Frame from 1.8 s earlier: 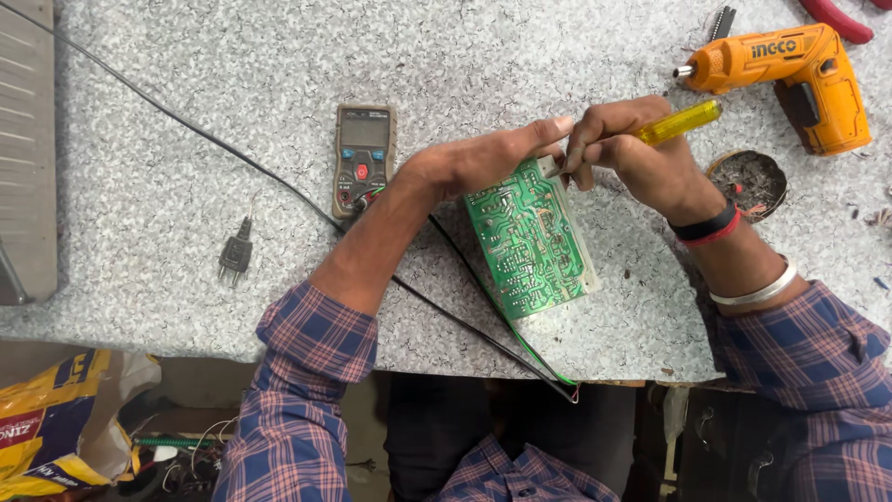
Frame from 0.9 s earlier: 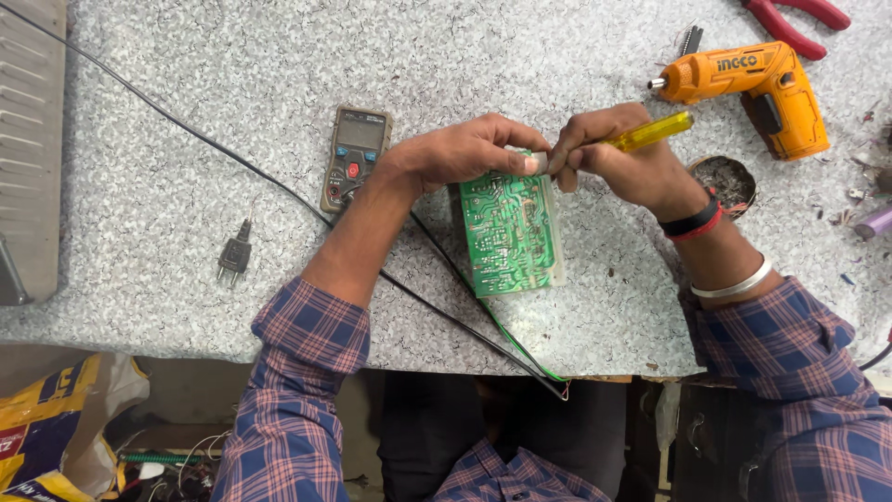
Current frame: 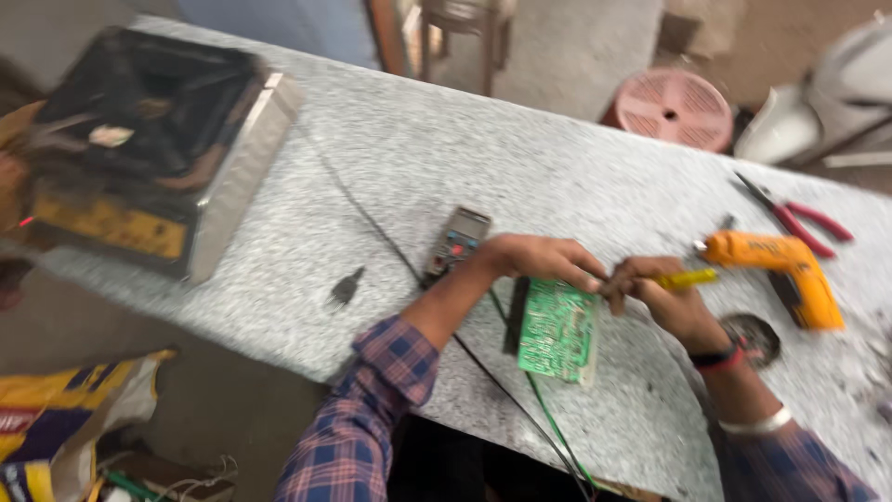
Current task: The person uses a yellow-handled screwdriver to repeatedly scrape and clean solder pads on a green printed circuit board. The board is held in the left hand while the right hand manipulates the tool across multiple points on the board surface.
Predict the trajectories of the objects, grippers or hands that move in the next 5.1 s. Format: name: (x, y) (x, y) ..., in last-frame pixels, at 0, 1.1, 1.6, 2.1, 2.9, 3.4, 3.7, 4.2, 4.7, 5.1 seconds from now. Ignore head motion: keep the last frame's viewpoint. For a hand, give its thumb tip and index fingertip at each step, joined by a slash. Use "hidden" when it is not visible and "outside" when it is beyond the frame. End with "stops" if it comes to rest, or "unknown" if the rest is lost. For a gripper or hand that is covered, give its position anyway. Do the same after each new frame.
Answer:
green circuit board: (557, 326) (539, 310) (540, 312) (548, 309) (552, 308) (559, 310) (557, 311) (562, 315) stops
yellow-handled screwdriver: (659, 283) (629, 285) (627, 286) (633, 284) (635, 282) (642, 280) (638, 281) (643, 279) stops
left hand: (612, 298)/(627, 291) (573, 284)/(584, 290) (573, 285)/(585, 292) (579, 284)/(586, 292) (582, 281)/(595, 291) (592, 287)/(598, 295) (590, 284)/(591, 292) (596, 282)/(596, 291) stops
right hand: (632, 288)/(610, 294) (605, 286)/(589, 287) (603, 288)/(586, 289) (608, 288)/(593, 289) (610, 284)/(595, 285) (619, 287)/(604, 289) (615, 283)/(599, 286) (618, 283)/(607, 287) (623, 284)/(613, 290) (619, 280)/(608, 284)

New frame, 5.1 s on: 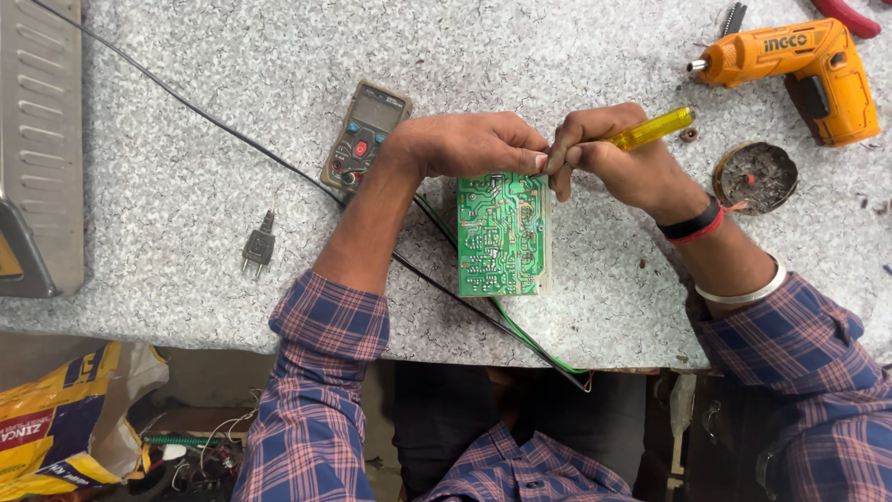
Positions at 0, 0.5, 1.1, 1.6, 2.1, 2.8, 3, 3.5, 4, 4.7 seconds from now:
left hand: (543, 167)/(547, 184) (544, 157)/(547, 171) (545, 160)/(546, 178) (540, 159)/(544, 177) (542, 159)/(543, 181) (537, 156)/(542, 168) (540, 156)/(545, 166) (539, 153)/(544, 162) (538, 154)/(544, 168) (540, 155)/(543, 172)

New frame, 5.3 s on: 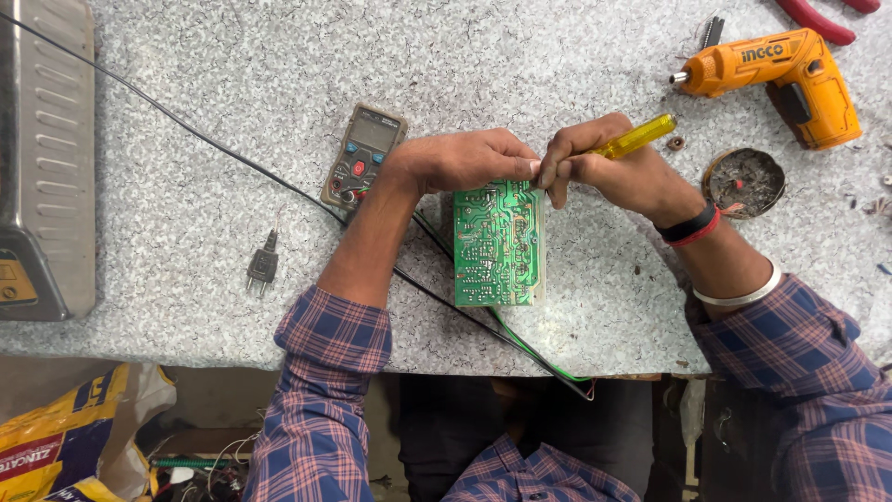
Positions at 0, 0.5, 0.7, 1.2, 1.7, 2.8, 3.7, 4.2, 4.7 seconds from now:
left hand: (536, 173)/(539, 190) (539, 172)/(541, 189) (537, 171)/(539, 187) (535, 168)/(532, 188) (540, 160)/(533, 187) (541, 160)/(537, 184) (542, 161)/(548, 182) stops

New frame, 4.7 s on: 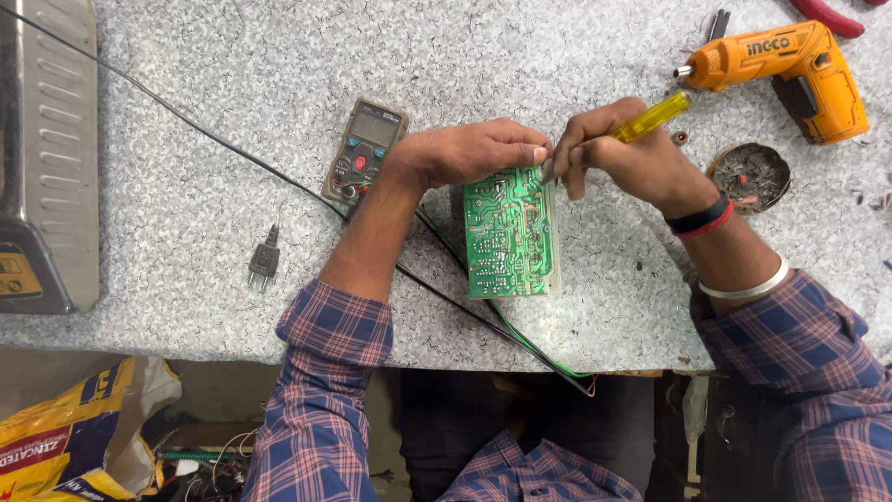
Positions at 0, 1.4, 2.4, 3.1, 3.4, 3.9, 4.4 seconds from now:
green circuit board: (509, 230) (508, 196) stops
yellow-handled screwdriver: (616, 139) (626, 113) stops
left hand: (545, 159)/(554, 174) (553, 124)/(530, 131) (559, 126)/(533, 132) stops
right hand: (585, 158)/(561, 174) (593, 125)/(573, 136) stops

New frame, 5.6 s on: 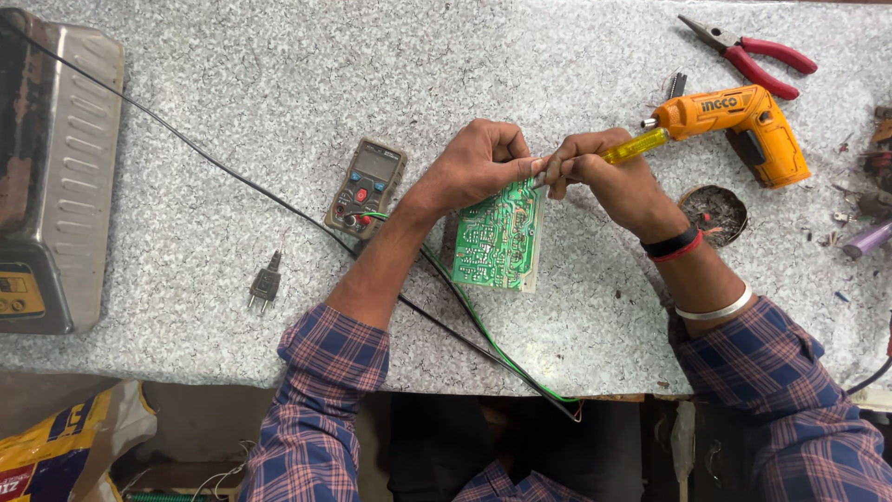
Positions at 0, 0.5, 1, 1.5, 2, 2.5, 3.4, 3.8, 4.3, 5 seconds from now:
right hand: (572, 165)/(552, 180) (574, 167)/(553, 182) (572, 168)/(552, 182) (576, 174)/(558, 190) (575, 173)/(554, 187) (573, 178)/(558, 194) (571, 179)/(555, 197) (569, 182)/(562, 198) (569, 181)/(562, 197) (576, 164)/(563, 182)

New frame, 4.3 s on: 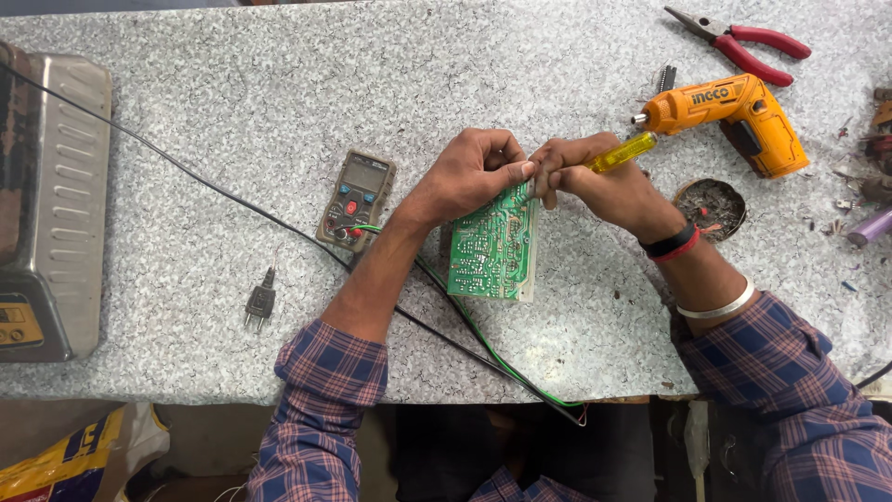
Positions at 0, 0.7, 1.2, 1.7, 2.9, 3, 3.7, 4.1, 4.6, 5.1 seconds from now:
green circuit board: (491, 236) (492, 225) (494, 214) (493, 216) (494, 214) (494, 214) (492, 216) (493, 218) (489, 239) (491, 241)
left hand: (529, 170)/(519, 176) (518, 154)/(506, 161) (514, 141)/(504, 148) (518, 148)/(502, 152) (516, 145)/(498, 151) (516, 144)/(498, 151) (516, 145)/(497, 153) (519, 146)/(499, 154) (531, 172)/(513, 179) (534, 176)/(514, 186)
right hand: (561, 182)/(554, 199) (567, 164)/(555, 183) (567, 151)/(551, 167) (563, 152)/(542, 166) (562, 157)/(545, 170) (563, 160)/(550, 176) (561, 159)/(543, 172) (557, 161)/(541, 171) (563, 178)/(547, 191) (575, 178)/(557, 196)

